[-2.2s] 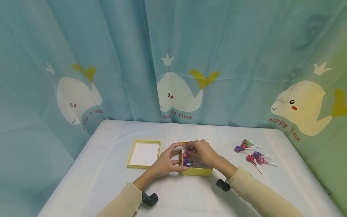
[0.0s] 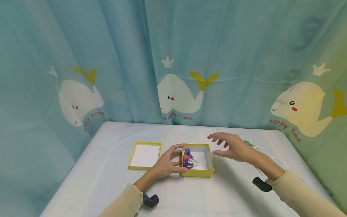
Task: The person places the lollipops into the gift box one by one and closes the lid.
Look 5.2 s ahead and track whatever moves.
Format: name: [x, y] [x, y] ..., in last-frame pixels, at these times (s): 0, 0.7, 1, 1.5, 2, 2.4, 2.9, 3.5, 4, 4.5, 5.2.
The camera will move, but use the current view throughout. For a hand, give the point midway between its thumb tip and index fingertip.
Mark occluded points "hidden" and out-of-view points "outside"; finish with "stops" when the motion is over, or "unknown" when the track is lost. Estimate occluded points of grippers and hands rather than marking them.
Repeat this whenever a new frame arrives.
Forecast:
pink lollipop: [261, 161] [261, 161] [261, 161] [261, 161] [261, 161] [261, 161] [260, 161] [261, 161] [261, 161] [263, 160] [264, 148]
right hand: [211, 147] [250, 148] [264, 152] [273, 156] [264, 159] [262, 162] [262, 164] [261, 164] [261, 164] [264, 162] [264, 150]

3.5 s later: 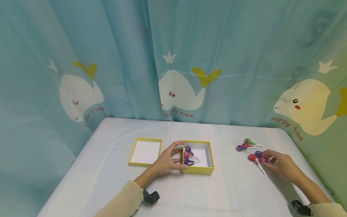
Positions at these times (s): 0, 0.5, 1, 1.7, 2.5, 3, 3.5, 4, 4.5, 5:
pink lollipop: [262, 160] [263, 160] [265, 158] [266, 147] [254, 142] [239, 139] [225, 139] [212, 139] [199, 143] [192, 152]
right hand: [262, 162] [263, 162] [265, 160] [266, 149] [253, 145] [237, 143] [224, 142] [212, 141] [198, 146] [191, 154]

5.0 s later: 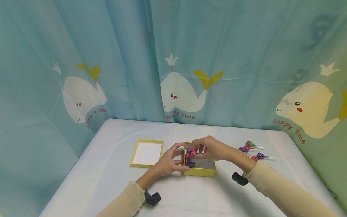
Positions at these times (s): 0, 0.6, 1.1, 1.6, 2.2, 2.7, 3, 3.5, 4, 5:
pink lollipop: [194, 154] [190, 160] [189, 163] [190, 163] [190, 163] [192, 164] stops
right hand: [193, 156] [188, 163] [188, 166] [189, 166] [189, 166] [189, 165] [190, 166] [191, 164] [193, 155] [219, 147]

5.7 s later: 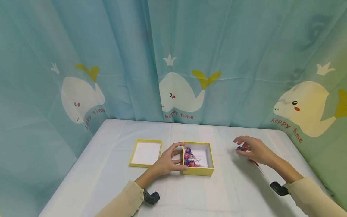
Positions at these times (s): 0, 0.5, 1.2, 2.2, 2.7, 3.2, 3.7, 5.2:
purple lollipop: [240, 149] [240, 149] [241, 150] [242, 150] [240, 150] [236, 146] [234, 140] [203, 141]
right hand: [235, 149] [239, 150] [241, 152] [241, 152] [240, 152] [236, 148] [233, 143] [203, 144]

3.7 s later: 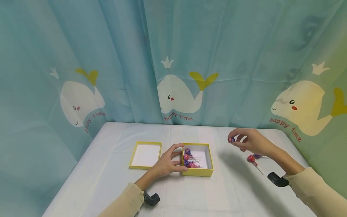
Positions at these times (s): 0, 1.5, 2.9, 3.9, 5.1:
purple lollipop: [232, 140] [202, 142] [190, 157] stops
right hand: [231, 143] [201, 144] [187, 160] [188, 161] [191, 160]

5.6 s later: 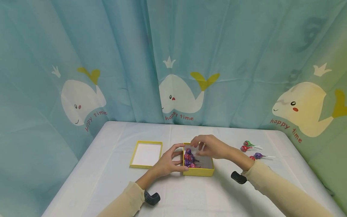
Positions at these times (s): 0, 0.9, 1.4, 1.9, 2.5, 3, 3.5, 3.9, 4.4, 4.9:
red lollipop: [252, 158] [252, 158] [252, 158] [252, 158] [252, 158] [251, 158] [251, 158] [252, 157] [249, 149] [245, 144]
right hand: [194, 152] [215, 149] [236, 152] [248, 155] [250, 158] [250, 160] [250, 161] [251, 159] [248, 151] [244, 145]

